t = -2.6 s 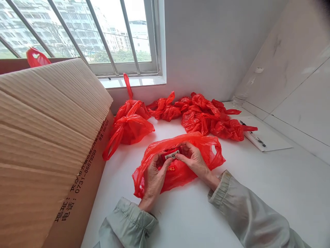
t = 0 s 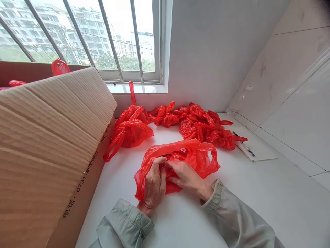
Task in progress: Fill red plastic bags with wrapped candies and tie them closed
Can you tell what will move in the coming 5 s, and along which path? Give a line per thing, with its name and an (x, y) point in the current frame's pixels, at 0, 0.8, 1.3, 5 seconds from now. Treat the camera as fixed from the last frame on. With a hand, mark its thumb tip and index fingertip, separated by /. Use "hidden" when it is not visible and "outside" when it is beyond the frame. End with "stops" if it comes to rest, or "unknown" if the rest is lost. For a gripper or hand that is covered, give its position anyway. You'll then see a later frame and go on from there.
red plastic bag with candies: (176, 164) (183, 164) (174, 169) (186, 147)
left hand: (161, 168)/(166, 161) (170, 169)/(179, 169) (160, 170)/(163, 156) (167, 150)/(163, 134)
right hand: (169, 177)/(163, 170) (173, 160)/(172, 164) (172, 159)/(172, 160) (205, 120)/(213, 90)

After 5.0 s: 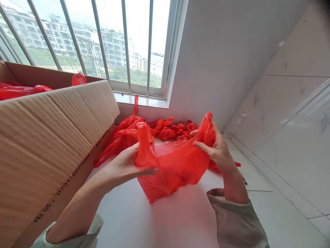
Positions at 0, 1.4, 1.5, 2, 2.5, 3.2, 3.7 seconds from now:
red plastic bag with candies: (173, 165) (151, 197) (151, 198) (162, 195) (157, 195) (156, 200) (166, 193)
left hand: (155, 165)/(155, 149) (172, 184)/(168, 184) (173, 189)/(170, 191) (172, 157)/(169, 190) unknown
right hand: (196, 142)/(206, 115) (160, 179)/(148, 198) (156, 182)/(148, 195) (180, 163)/(173, 153) (175, 165)/(176, 166) (171, 150)/(155, 150) (167, 166)/(163, 164)

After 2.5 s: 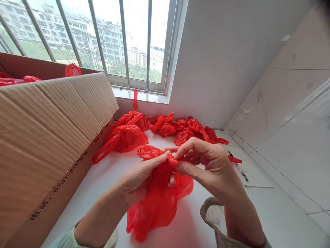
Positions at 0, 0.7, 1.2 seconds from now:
red plastic bag with candies: (157, 194) (157, 198) (166, 191)
right hand: (177, 162)/(177, 163) (172, 147)/(155, 146) (168, 163)/(163, 161)

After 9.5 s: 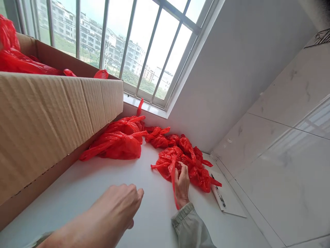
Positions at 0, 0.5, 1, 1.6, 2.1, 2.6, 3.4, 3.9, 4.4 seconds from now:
red plastic bag with candies: (169, 163) (170, 156) (170, 156) (176, 157) stops
red plastic bag with candies: (201, 178) (201, 178) (201, 178) (197, 173) (184, 187) (143, 216) (149, 198) (147, 203) (160, 196)
left hand: (123, 210)/(127, 213) (120, 220)/(134, 211) (118, 223)/(125, 222) (120, 222)/(133, 213) (147, 193)/(153, 183) (152, 198)/(145, 208) (137, 183)/(141, 174) (148, 179)/(148, 184) unknown
right hand: (177, 169)/(178, 162) (178, 161)/(178, 155) (171, 150)/(175, 144) (198, 164)/(199, 157) (194, 185)/(194, 185) (162, 198)/(161, 198) (176, 202)/(171, 196) (164, 187)/(163, 185) (191, 187)/(191, 180)

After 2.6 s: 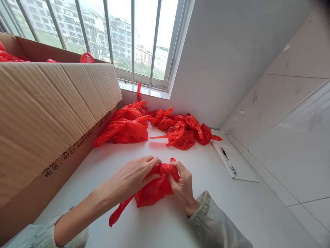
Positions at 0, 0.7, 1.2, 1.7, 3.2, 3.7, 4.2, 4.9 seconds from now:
red plastic bag with candies: (155, 185) (157, 171) (156, 175) (167, 169) (156, 180) (164, 180) (164, 174) (166, 172)
left hand: (157, 171)/(153, 179) (141, 160)/(144, 152) (151, 156)/(153, 160) unknown
right hand: (168, 171)/(168, 171) (182, 172)/(177, 168) (169, 161)/(168, 160) (195, 159)/(195, 153) (180, 180)/(171, 187) (179, 185)/(178, 160) (177, 187)/(174, 158) (179, 184)/(174, 158)

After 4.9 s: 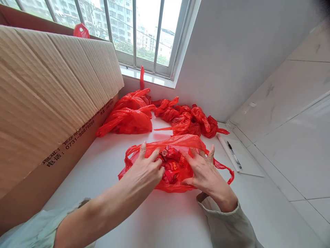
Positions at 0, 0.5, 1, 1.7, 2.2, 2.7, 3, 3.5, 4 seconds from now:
red plastic bag with candies: (170, 164) (165, 167) (163, 167) (170, 164) stops
red candy packet with white characters: (170, 176) (170, 176) (165, 172) (167, 168) (171, 162) (177, 154) (177, 153) (175, 157) (170, 174)
left hand: (153, 170)/(154, 177) (142, 178)/(141, 183) (129, 190)/(145, 171) (164, 171)/(164, 172) (172, 161)/(168, 159) (171, 150)/(176, 147) (171, 147)/(174, 146) (173, 153)/(169, 154) (142, 158)/(144, 164)
right hand: (183, 175)/(179, 150) (184, 172)/(178, 155) (164, 192)/(159, 175) (171, 162)/(164, 156) (178, 158)/(166, 154) (190, 152)/(176, 144) (190, 153)/(183, 167) (190, 150)/(190, 166) (168, 156)/(163, 157)

